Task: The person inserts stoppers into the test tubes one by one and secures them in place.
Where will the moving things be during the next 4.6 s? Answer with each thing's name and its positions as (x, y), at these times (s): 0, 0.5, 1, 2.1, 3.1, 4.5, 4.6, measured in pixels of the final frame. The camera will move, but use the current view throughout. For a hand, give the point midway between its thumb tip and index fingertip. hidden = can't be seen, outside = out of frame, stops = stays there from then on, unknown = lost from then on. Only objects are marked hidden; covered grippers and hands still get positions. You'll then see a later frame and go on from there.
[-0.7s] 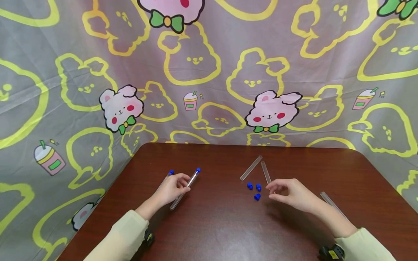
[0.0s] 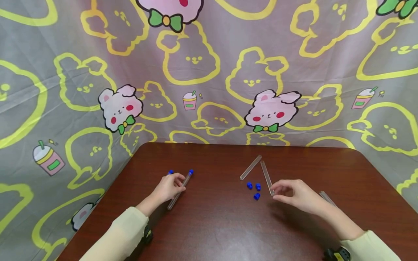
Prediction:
left hand: (185, 185) (182, 186) (181, 186) (182, 184) (197, 179) (211, 177) (212, 177)
right hand: (273, 195) (272, 193) (269, 192) (258, 193) (257, 198) (259, 197) (260, 197)

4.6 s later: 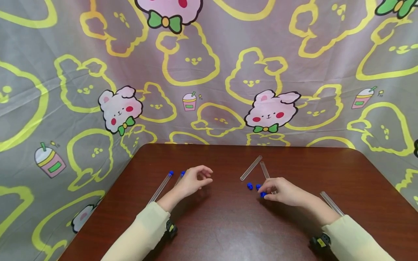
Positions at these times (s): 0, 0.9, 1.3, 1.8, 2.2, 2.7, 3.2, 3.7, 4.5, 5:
clear test tube: (251, 167) (251, 167) (251, 167) (251, 167) (251, 167) (251, 167) (252, 168) (252, 167) (241, 165) (235, 166)
blue stopper: (263, 194) (275, 193) (280, 193) (284, 193) (287, 192) (292, 192) (298, 193) (301, 193) (296, 184) (292, 180)
left hand: (212, 178) (220, 175) (226, 173) (232, 171) (240, 170) (250, 167) (255, 169) (251, 169) (241, 165) (237, 167)
right hand: (261, 197) (274, 195) (280, 195) (285, 196) (287, 195) (293, 195) (299, 196) (301, 196) (296, 187) (292, 183)

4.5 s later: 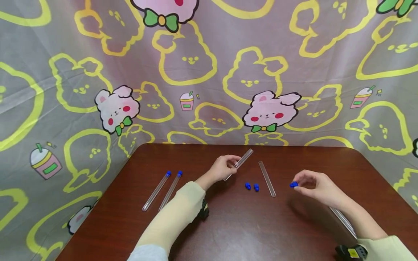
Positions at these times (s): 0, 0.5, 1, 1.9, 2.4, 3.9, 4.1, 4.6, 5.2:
clear test tube: (239, 165) (233, 166) (231, 172) (230, 182) (231, 183) (236, 186) (236, 187) (233, 190) (227, 190)
blue stopper: (294, 184) (289, 180) (283, 175) (273, 166) (265, 168) (257, 176) (257, 176) (253, 176) (247, 178)
left hand: (239, 165) (235, 167) (233, 173) (231, 184) (231, 185) (236, 189) (236, 189) (237, 190) (230, 191)
right hand: (294, 187) (290, 183) (284, 178) (273, 168) (267, 169) (256, 177) (256, 178) (252, 177) (251, 175)

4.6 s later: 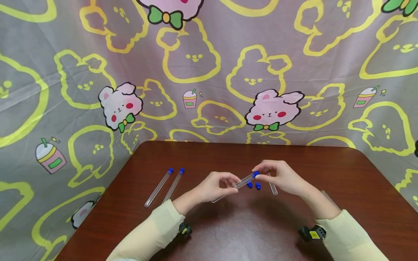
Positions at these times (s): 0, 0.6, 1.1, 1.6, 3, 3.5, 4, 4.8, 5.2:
clear test tube: (235, 188) (229, 187) (225, 186) (209, 185) (185, 192) (182, 193) stops
blue stopper: (255, 174) (249, 176) (241, 177) (224, 172) (201, 170) (197, 172) (196, 175) stops
left hand: (239, 188) (232, 189) (224, 190) (211, 188) (192, 186) (189, 187) stops
right hand: (254, 175) (254, 174) (259, 177) (264, 180) (277, 189) (284, 191) (289, 194) (293, 196) (293, 195)

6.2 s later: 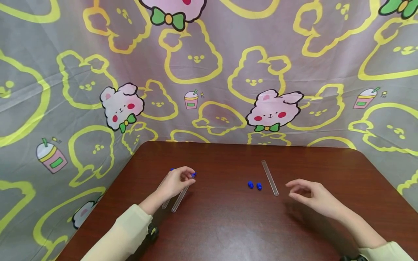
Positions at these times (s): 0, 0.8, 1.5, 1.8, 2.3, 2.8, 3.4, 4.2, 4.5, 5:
blue stopper: (250, 185) (250, 185) (250, 185) (250, 185) (250, 185) (250, 185) (251, 184) (239, 183) (233, 183) (222, 182)
left hand: (194, 178) (217, 180) (236, 182) (241, 183) (247, 181) (252, 185) (252, 188) (241, 185) (235, 186) (224, 184)
right hand: (288, 191) (292, 189) (288, 182) (286, 180) (283, 177) (283, 173) (281, 171) (273, 171) (273, 172) (273, 176)

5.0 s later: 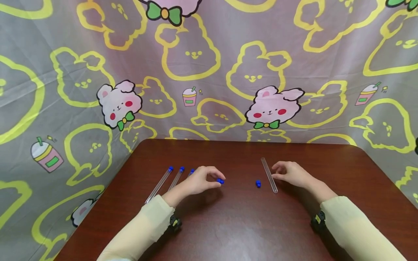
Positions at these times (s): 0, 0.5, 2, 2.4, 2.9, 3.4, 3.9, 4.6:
clear test tube: (269, 175) (269, 175) (268, 173) (268, 170) (269, 171) (270, 174) (269, 177) (262, 182)
blue stopper: (220, 181) (208, 181) (196, 187) (203, 183) (213, 177) (218, 173) (225, 170) (233, 171)
left hand: (222, 183) (210, 183) (198, 189) (203, 183) (213, 178) (218, 174) (225, 171) (232, 171)
right hand: (272, 174) (269, 174) (271, 175) (272, 173) (273, 175) (274, 178) (273, 182) (266, 186)

